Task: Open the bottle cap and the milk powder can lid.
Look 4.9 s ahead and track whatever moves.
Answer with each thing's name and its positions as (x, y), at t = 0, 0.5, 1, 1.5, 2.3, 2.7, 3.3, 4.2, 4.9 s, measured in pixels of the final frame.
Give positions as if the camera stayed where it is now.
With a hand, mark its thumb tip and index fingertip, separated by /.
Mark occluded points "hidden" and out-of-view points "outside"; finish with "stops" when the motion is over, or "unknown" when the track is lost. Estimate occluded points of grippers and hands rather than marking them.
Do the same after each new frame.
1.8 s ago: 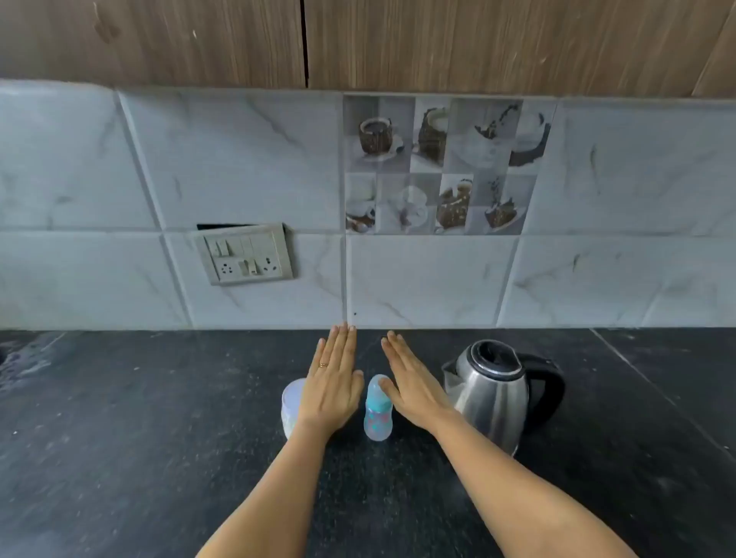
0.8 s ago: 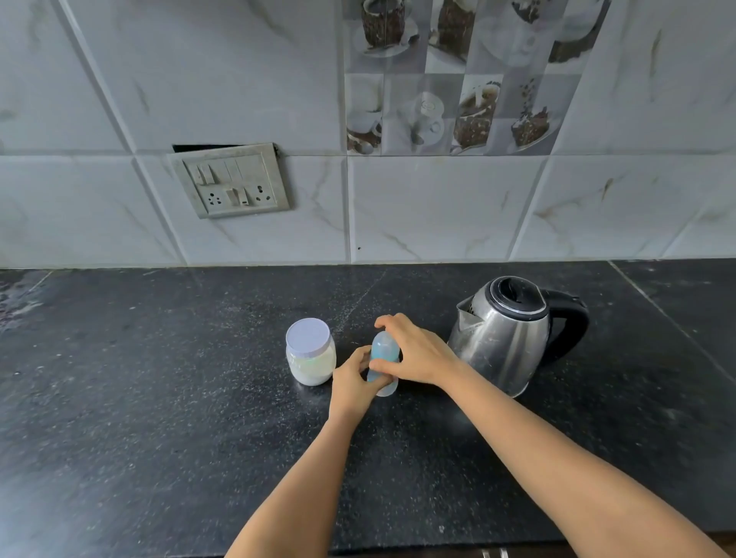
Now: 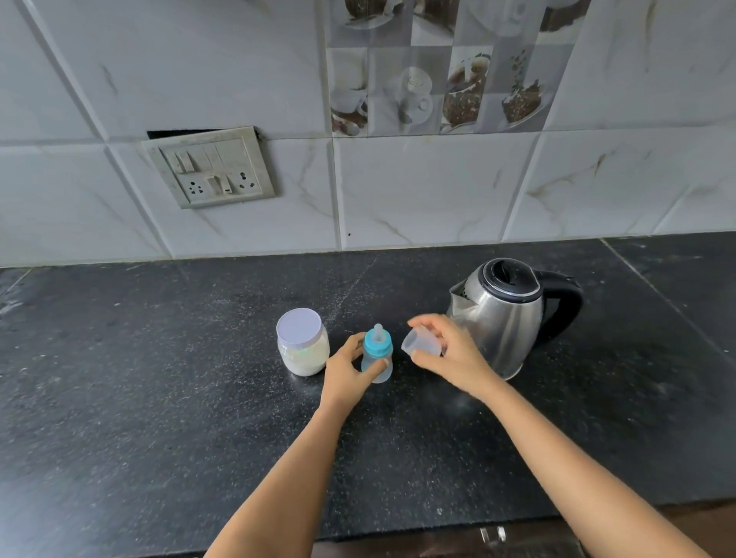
clear bottle cap: (421, 343) (437, 396) stops
blue bottle ring with nipple: (377, 342) (380, 342) (380, 342) (380, 341) (383, 341) (383, 338) (382, 337) (388, 325) (377, 321)
left hand: (387, 360)/(372, 333) (387, 361)/(368, 333) (390, 366)/(377, 337) (388, 367)/(377, 340) (394, 371)/(383, 342) (400, 366)/(384, 340) (395, 369)/(387, 346) (396, 371)/(399, 348) (392, 356)/(381, 327)
right hand: (413, 355)/(409, 324) (426, 415)/(438, 376) (378, 358)/(395, 322) (366, 353)/(377, 328) (376, 361)/(375, 324) (367, 351)/(381, 337) (375, 359)/(369, 338) (384, 345)/(378, 321) (390, 339)/(383, 311)

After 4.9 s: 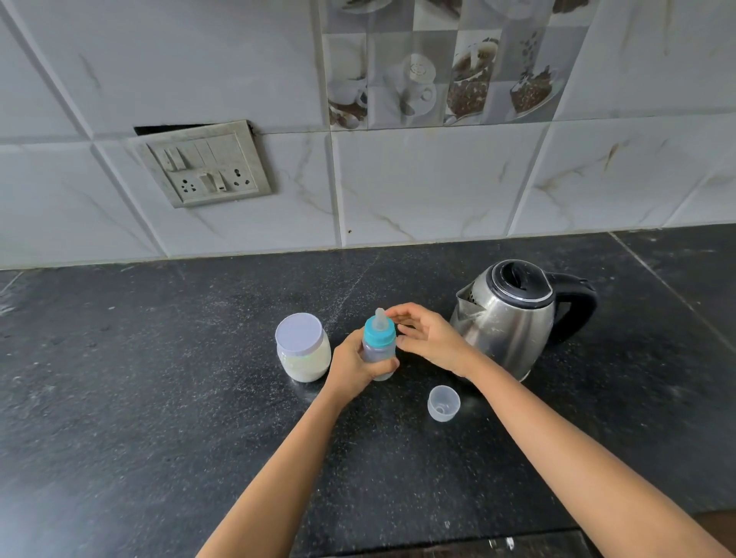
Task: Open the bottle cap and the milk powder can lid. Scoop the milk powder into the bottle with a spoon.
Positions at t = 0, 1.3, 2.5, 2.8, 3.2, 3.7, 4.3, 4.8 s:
blue bottle ring with nipple: (379, 329) (444, 401) (439, 398) stops
glass milk powder jar: (305, 358) (305, 358) (302, 382) (300, 381) (306, 377) (303, 365) stops
lavender jar lid: (299, 334) (299, 334) (290, 344) (296, 353) (294, 349) (324, 286) (341, 320) (336, 326)
left hand: (395, 363)/(384, 333) (384, 381)/(358, 353) (318, 378)/(290, 335) (311, 385)/(297, 341) (311, 387)/(291, 338) (310, 388)/(292, 328) (307, 378)/(290, 332) (307, 378)/(289, 332)
right hand: (394, 346)/(386, 317) (432, 418)/(426, 377) (266, 355)/(308, 325) (287, 373)/(281, 334) (290, 375)/(292, 334) (312, 311)/(312, 272) (339, 344)/(345, 308) (335, 321)/(334, 308)

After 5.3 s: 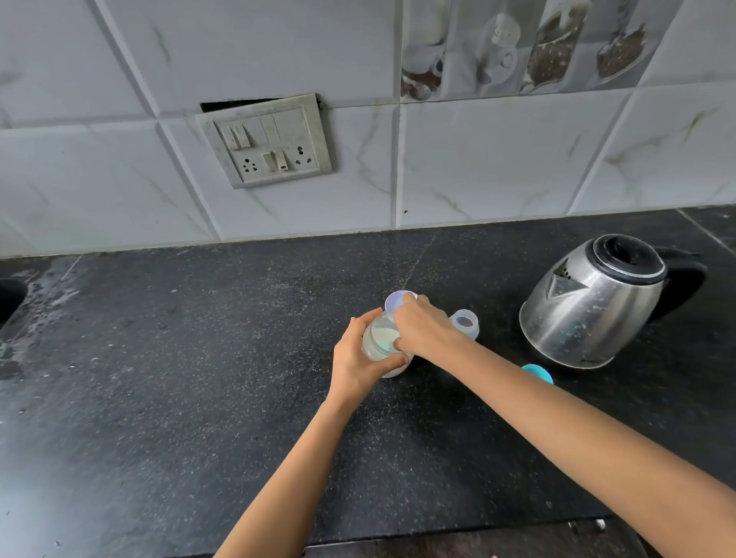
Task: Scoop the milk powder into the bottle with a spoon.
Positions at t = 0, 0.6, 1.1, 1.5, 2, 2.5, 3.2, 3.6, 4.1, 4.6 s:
small light blue scoop: (388, 346) (391, 340) (393, 334) (395, 325) (413, 304) (482, 300) (479, 319) (476, 322) (478, 327) (469, 287)
left hand: (409, 359)/(381, 312) (411, 362)/(387, 315) (414, 355)/(389, 312) (405, 351)/(375, 312) (406, 342)/(369, 297) (469, 342)/(436, 292) (478, 352)/(438, 309) (476, 345)/(461, 317) (478, 348)/(460, 320) (468, 355)/(432, 321)
right hand: (400, 333)/(402, 304) (388, 334)/(389, 324) (385, 320)/(393, 334) (410, 309)/(417, 323) (433, 287)/(435, 305) (500, 288)/(497, 299) (492, 305)/(496, 314) (489, 323)/(484, 321) (490, 320)/(485, 317) (504, 281)/(491, 271)

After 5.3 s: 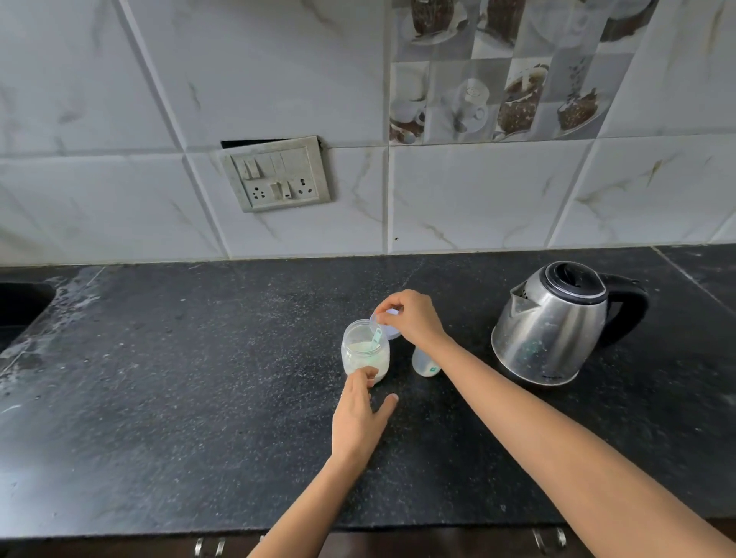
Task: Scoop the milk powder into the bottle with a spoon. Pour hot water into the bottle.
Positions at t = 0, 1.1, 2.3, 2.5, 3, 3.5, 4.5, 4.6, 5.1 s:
clear baby bottle: (427, 361) (434, 349) (443, 341) (439, 343) (436, 345) (433, 347) (431, 349) stops
steel electric kettle: (554, 322) (547, 325) (522, 316) (521, 316) (514, 317) stops
left hand: (395, 394)/(376, 372) (442, 355)/(419, 333) (453, 348)/(443, 321) (450, 349)/(439, 322) (448, 351)/(439, 322) (445, 354)/(438, 323) (442, 356)/(432, 326) (442, 357)/(432, 327) (440, 359)/(427, 330)
right hand: (379, 314)/(377, 315) (603, 284)/(605, 281) (541, 267)/(550, 262) (534, 266)/(540, 263) (517, 268)/(529, 265) (511, 270)/(522, 264) (510, 272)/(519, 264) (510, 273)/(519, 264) (504, 275)/(518, 269)

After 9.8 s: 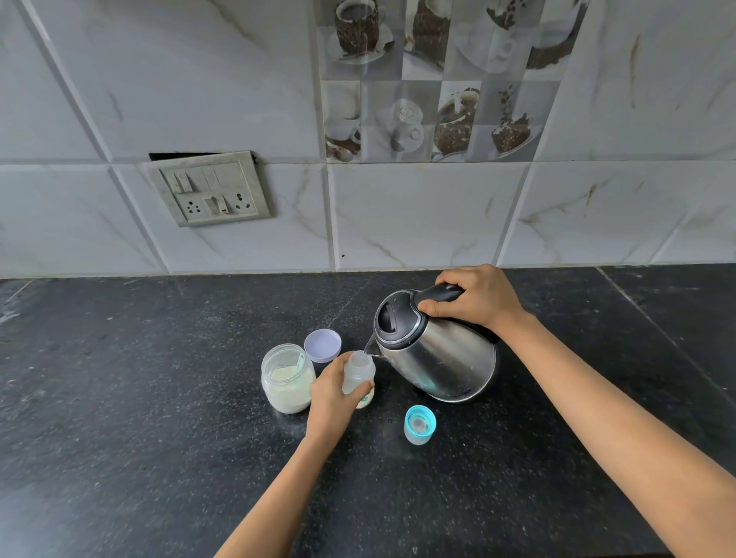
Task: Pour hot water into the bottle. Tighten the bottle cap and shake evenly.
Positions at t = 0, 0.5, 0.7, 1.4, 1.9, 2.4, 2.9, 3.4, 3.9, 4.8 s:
blue bottle ring with nipple: (420, 421) (420, 421) (420, 421) (420, 421) (420, 421) (420, 420) (414, 421) (409, 365) (356, 360) (357, 364)
steel electric kettle: (436, 345) (442, 345) (453, 343) (480, 349) stops
left hand: (372, 382)/(363, 355) (373, 380)/(362, 353) (376, 381)/(365, 353) (372, 383)/(362, 355) (370, 386)/(355, 359) (387, 441)/(370, 411) (416, 444)/(408, 410) (399, 436)/(371, 399) (370, 389)/(355, 358) (368, 391)/(356, 360)
right hand: (422, 301)/(440, 294) (434, 299)/(450, 294) (453, 299)/(468, 292) (521, 309)/(522, 306) (512, 343)/(519, 333) (413, 440)/(412, 400) (404, 441)/(407, 405) (396, 379)/(409, 342) (366, 373)/(346, 350) (361, 381)/(352, 341)

